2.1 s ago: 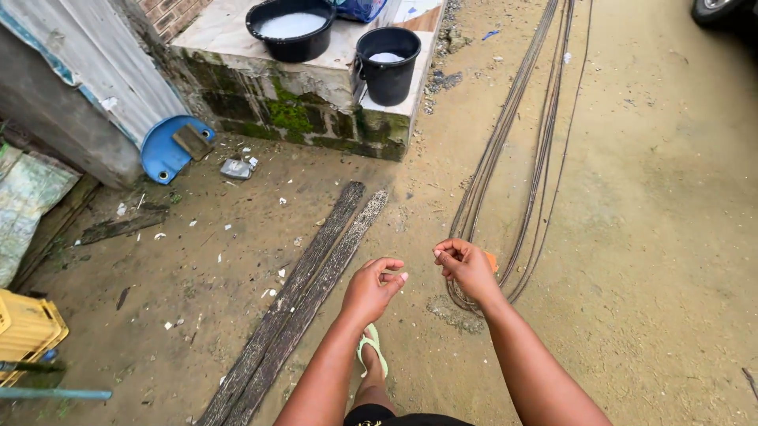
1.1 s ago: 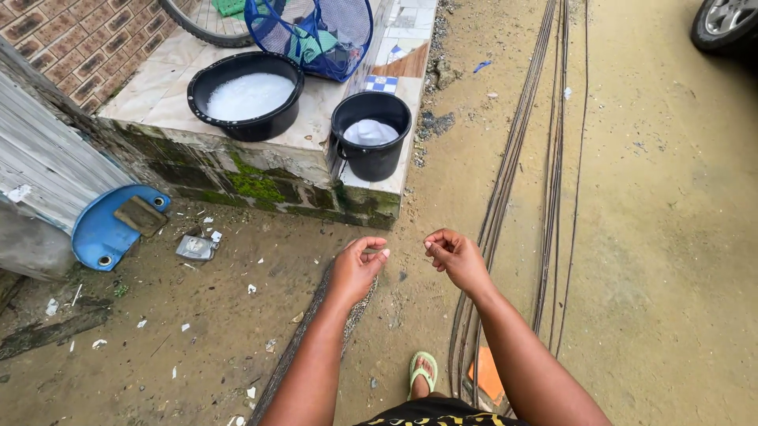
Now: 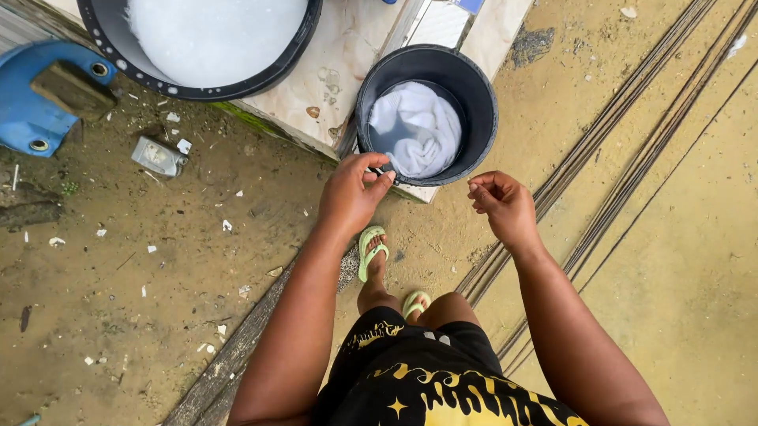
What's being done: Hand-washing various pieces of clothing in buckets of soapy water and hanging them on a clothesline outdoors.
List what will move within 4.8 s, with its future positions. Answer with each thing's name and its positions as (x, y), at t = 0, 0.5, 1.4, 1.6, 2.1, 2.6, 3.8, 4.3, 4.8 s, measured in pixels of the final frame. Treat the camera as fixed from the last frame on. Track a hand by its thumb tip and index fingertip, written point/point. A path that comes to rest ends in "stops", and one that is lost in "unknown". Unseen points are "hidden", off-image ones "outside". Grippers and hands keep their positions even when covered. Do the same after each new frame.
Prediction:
white towel: (419, 128) (419, 128) (406, 69) (406, 57) (401, 61) (401, 44) (391, 89) (375, 70) (383, 63)
left hand: (392, 175)/(384, 159) (418, 105)/(406, 95) (401, 36)/(392, 32) (401, 35)/(393, 34) (406, 36)/(409, 41) (403, 24)/outside (383, 89)/(382, 93) (393, 52)/(395, 56) (379, 58)/(379, 57)
right hand: (472, 185)/(471, 187) (475, 93)/(474, 95) (426, 57)/(444, 36) (422, 47)/(426, 47) (401, 16)/(417, 7) outside (394, 58)/(391, 54) (377, 33)/(377, 38) (362, 26)/outside

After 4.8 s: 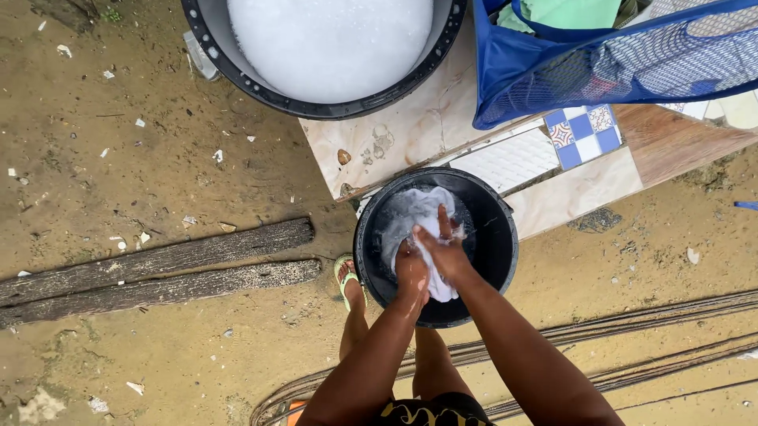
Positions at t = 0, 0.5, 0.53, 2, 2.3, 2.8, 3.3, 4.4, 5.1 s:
white towel: (424, 234) (424, 247) (425, 251) (424, 247) (418, 244) (421, 248) (407, 247) (416, 265) (404, 283)
left hand: (418, 243)/(421, 238) (413, 235)/(421, 234) (418, 241)/(422, 235) (428, 242)/(434, 243) (423, 250)/(430, 239) (420, 238)/(431, 235) (432, 247)/(430, 245) (432, 264)/(439, 273) (387, 258)/(391, 256)
right hand: (416, 234)/(446, 207) (417, 257)/(432, 234) (420, 249)/(434, 230) (487, 290)/(482, 258) (444, 272)/(457, 242) (433, 287)/(426, 294) (438, 279)/(450, 254) (371, 249)/(372, 230) (474, 219)/(471, 203)

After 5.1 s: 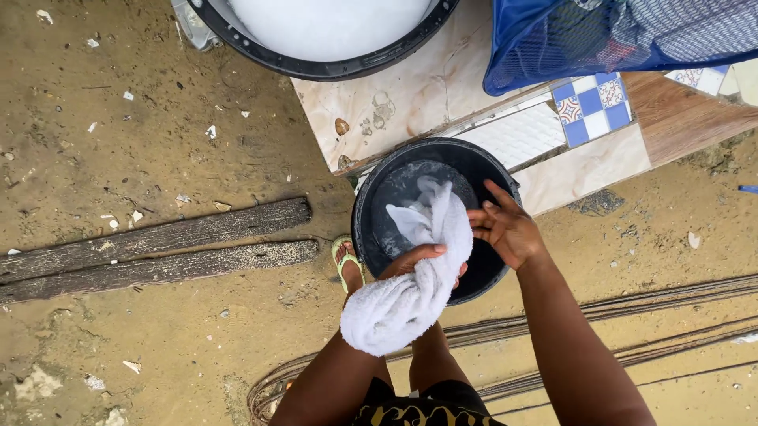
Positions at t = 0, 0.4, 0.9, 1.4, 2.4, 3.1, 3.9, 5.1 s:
white towel: (417, 275) (427, 298) (398, 301) (403, 335) (425, 319) (410, 293) (471, 416) outside
left hand: (400, 249)/(403, 247) (434, 260)/(433, 252) (437, 260)/(429, 241) (433, 313)/(459, 319) (395, 280)/(415, 279) (376, 296)/(394, 285) (403, 360)/(410, 328) outside
right hand: (490, 209)/(486, 193) (437, 226)/(435, 218) (413, 246)/(427, 218) (443, 198)/(433, 200) (501, 245)/(476, 209) (417, 231)/(417, 224) (714, 420)/outside outside

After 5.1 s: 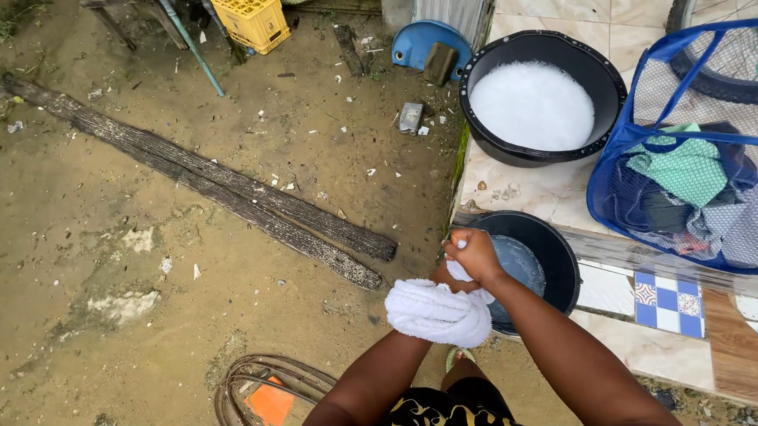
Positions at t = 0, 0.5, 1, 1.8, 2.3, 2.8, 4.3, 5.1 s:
white towel: (438, 308) (402, 307) (331, 349) (156, 331) (44, 195) outside outside outside
left hand: (443, 248)/(437, 230) (415, 260)/(398, 243) (311, 301)/(283, 312) (144, 306)/(157, 298) outside/(38, 199) outside outside outside
right hand: (443, 243)/(458, 254) (433, 245)/(411, 245) (325, 284)/(320, 299) (154, 244)/(153, 213) (40, 165)/(45, 177) outside outside outside

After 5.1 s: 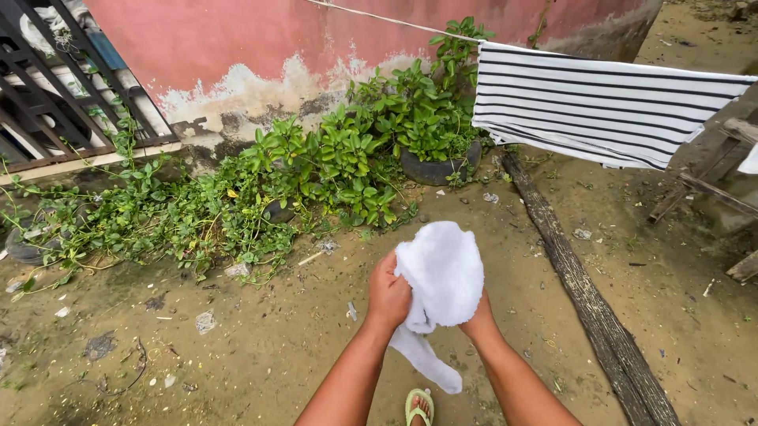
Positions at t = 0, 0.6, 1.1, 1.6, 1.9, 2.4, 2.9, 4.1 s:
white towel: (438, 284) (377, 109) (352, 110) (334, 119) (354, 122) (343, 127) (353, 144) hidden
left hand: (414, 264)/(418, 251) (298, 133)/(299, 119) (281, 17)/(295, 13) (297, 58)/(287, 42) (298, 91)/(293, 89) (296, 23)/(296, 24) (277, 81)/(255, 63) outside
right hand: (453, 275)/(471, 245) (353, 102)/(365, 68) (344, 41)/(346, 17) (435, 84)/(443, 83) (442, 91)/(457, 87) (485, 119)/(495, 107) (515, 148)/(526, 152) outside

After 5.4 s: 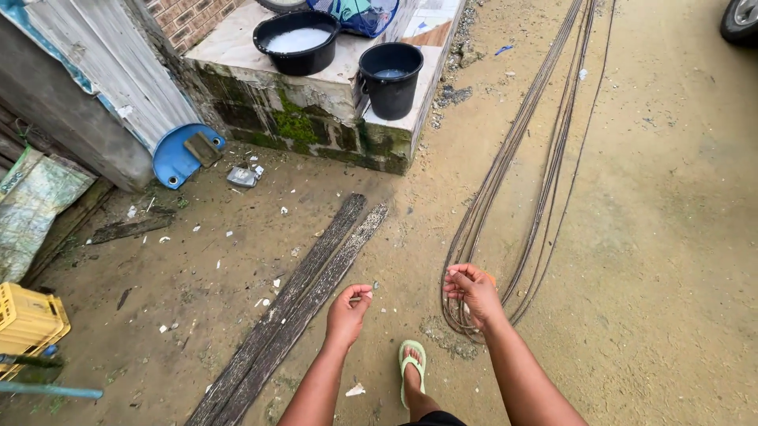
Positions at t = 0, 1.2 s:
left hand: (371, 295)/(370, 289) (309, 60)/(310, 61)
right hand: (453, 269)/(449, 268) (327, 52)/(326, 54)

